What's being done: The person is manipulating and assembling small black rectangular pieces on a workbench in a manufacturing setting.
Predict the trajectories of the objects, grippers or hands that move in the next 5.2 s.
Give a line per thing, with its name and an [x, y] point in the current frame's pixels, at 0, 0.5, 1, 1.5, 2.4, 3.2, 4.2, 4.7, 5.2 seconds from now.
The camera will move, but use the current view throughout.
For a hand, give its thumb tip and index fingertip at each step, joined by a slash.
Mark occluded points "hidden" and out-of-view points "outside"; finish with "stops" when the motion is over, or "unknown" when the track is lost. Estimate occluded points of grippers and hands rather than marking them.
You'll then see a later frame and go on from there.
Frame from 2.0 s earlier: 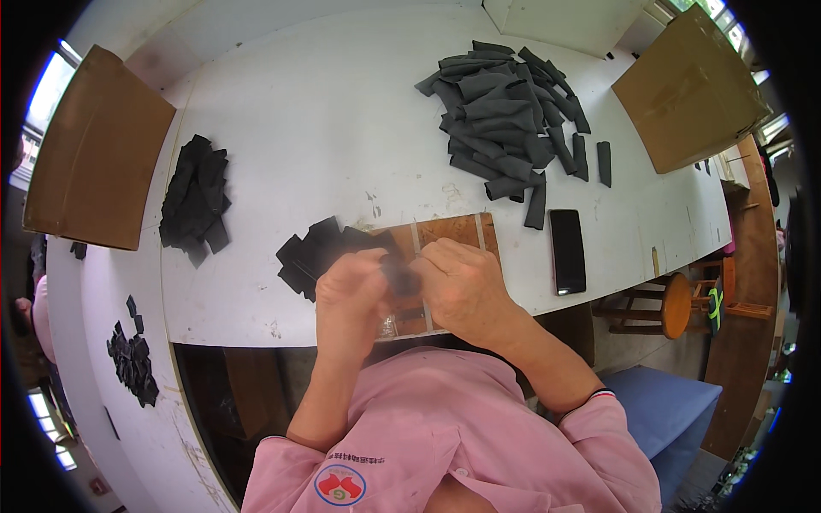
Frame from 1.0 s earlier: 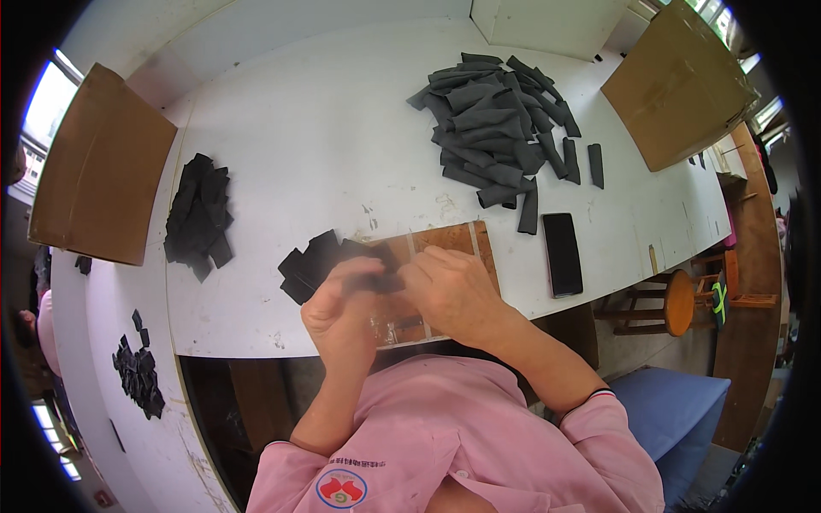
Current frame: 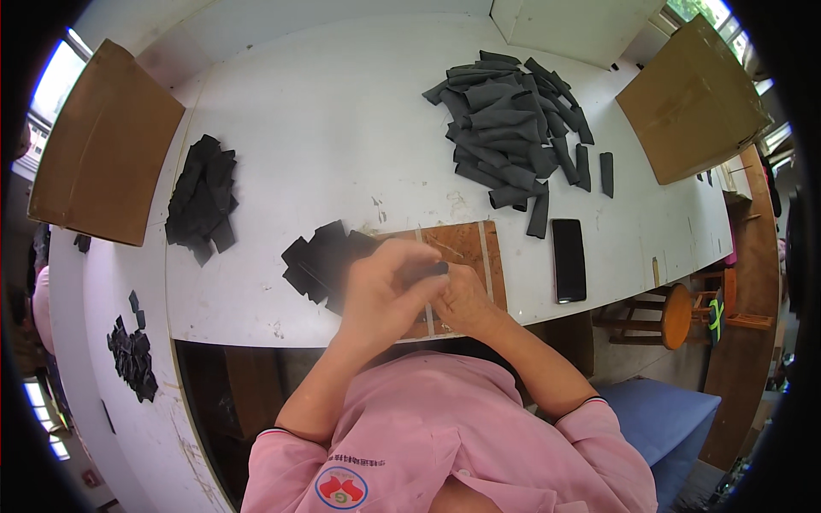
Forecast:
black fabric sleeve: [426, 269] [395, 278] [487, 112] hidden hidden hidden hidden hidden hidden
black fabric sleeve: hidden hidden hidden [328, 233] [405, 307] [407, 311] [406, 315] [405, 316] [399, 299]
left hand: [439, 279]/[435, 267] [360, 276]/[367, 276] [355, 241]/[350, 230] [313, 245]/[312, 248] [387, 322]/[389, 324] [389, 325]/[388, 321] [382, 331]/[381, 327] [383, 333]/[384, 331] [398, 332]/[397, 329]
right hand: [417, 290]/[420, 281] [407, 292]/[427, 290] [460, 155]/[445, 199] [414, 321]/[422, 315] [425, 319]/[425, 313] [427, 328]/[425, 314] [424, 330]/[423, 320] [424, 329]/[423, 317] [403, 337]/[410, 322]

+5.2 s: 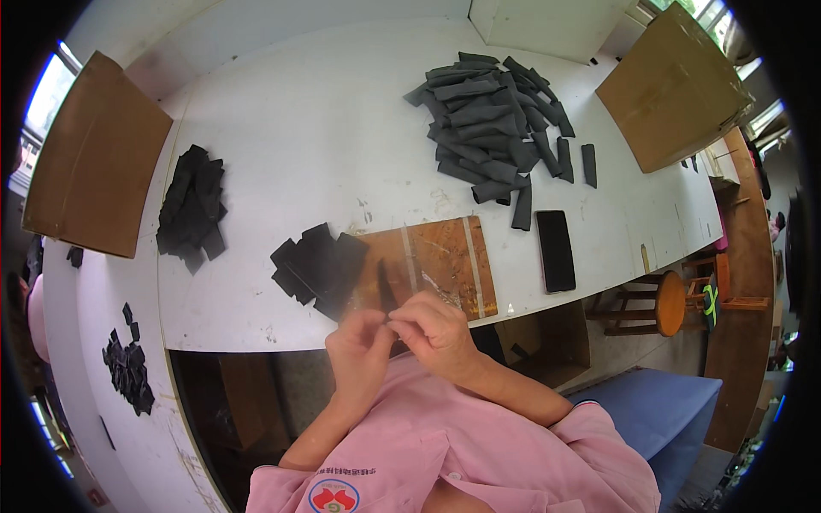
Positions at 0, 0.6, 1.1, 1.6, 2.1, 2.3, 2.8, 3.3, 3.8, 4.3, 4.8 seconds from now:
black fabric sleeve: [386, 292] [386, 314] [383, 308] [392, 321] [391, 297] [381, 268] [393, 264] [394, 273] [380, 263] [398, 257] [401, 269]
left hand: [387, 326]/[385, 324] [373, 308]/[371, 307] [365, 308]/[367, 296] [407, 324]/[402, 296] [374, 290]/[378, 278] [350, 259]/[372, 243] [372, 262]/[380, 254] [385, 281]/[380, 258] [373, 283]/[372, 278] [419, 267]/[411, 257] [406, 276]/[406, 257]
right hand: [391, 330]/[398, 313] [397, 315]/[393, 308] [393, 303]/[394, 319] [414, 305]/[411, 309] [405, 263]/[417, 272] [405, 242]/[410, 261] [407, 250]/[410, 272] [398, 256]/[403, 270] [407, 278]/[424, 276] [406, 283]/[412, 271] [407, 284]/[406, 268]

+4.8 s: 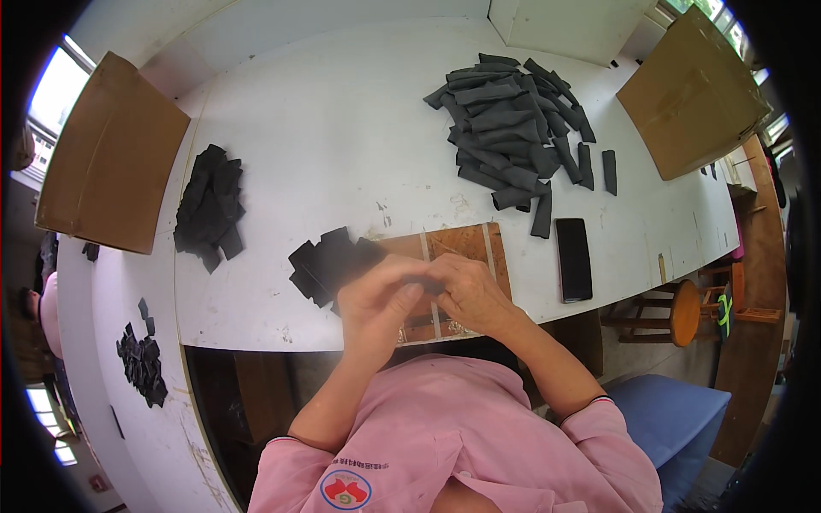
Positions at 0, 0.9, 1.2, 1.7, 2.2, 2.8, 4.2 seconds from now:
black fabric sleeve: [421, 283] [414, 282] [401, 287] [497, 94] [413, 128] stops
black fabric sleeve: hidden hidden hidden hidden hidden [368, 288] [433, 322]
left hand: [425, 289]/[425, 271] [393, 279]/[396, 258] [377, 283]/[382, 279] [360, 286]/[363, 277] [352, 291]/[343, 283] [387, 311]/[374, 309] [460, 363]/[463, 355]
right hand: [426, 294]/[425, 278] [424, 292]/[431, 282] [412, 301]/[434, 292] [471, 139]/[457, 186] outside [407, 348]/[411, 349] [449, 322]/[447, 321]

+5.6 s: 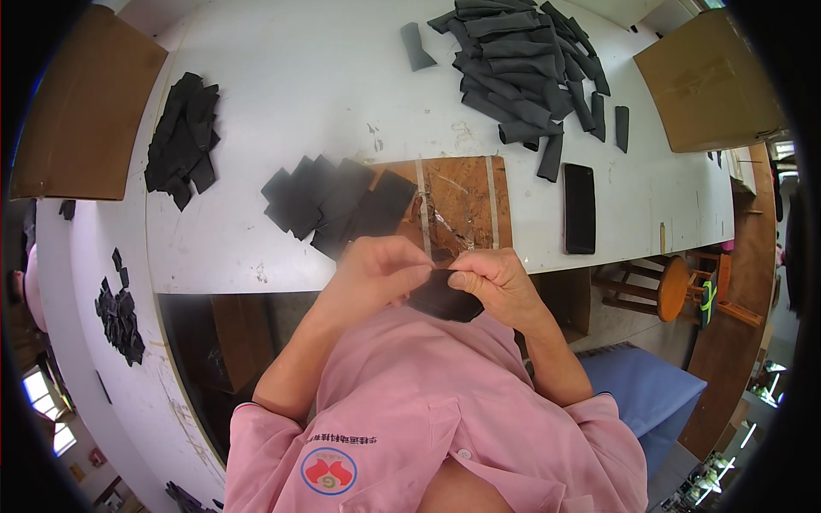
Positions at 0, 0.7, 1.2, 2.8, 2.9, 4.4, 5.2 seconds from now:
black fabric sleeve: [444, 295] [417, 235] [418, 243] [404, 215] [403, 201] [439, 212] [423, 217]
left hand: [426, 268]/[428, 269] [409, 256]/[410, 255] [400, 243]/[395, 232] [373, 233]/[422, 179] [373, 210]/[408, 171] [448, 217]/[443, 213] [437, 213]/[435, 201]
right hand: [449, 279]/[451, 278] [433, 268]/[447, 241] [432, 242]/[433, 235] [429, 194]/[439, 217] [428, 186]/[434, 210] [414, 234]/[420, 227] [414, 229]/[424, 217]

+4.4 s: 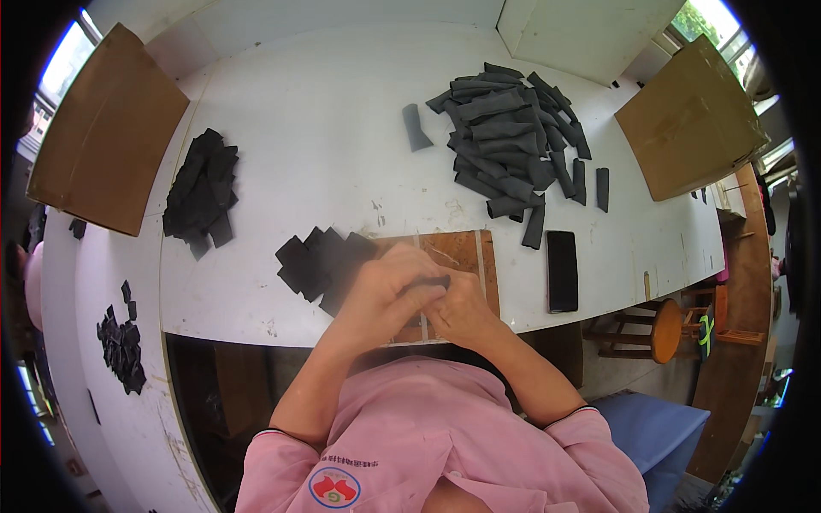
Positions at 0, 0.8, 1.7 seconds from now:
black fabric sleeve: [430, 282] [417, 286] [402, 274]
left hand: [437, 286]/[433, 283] [428, 283]/[426, 273] [389, 273]/[391, 263]

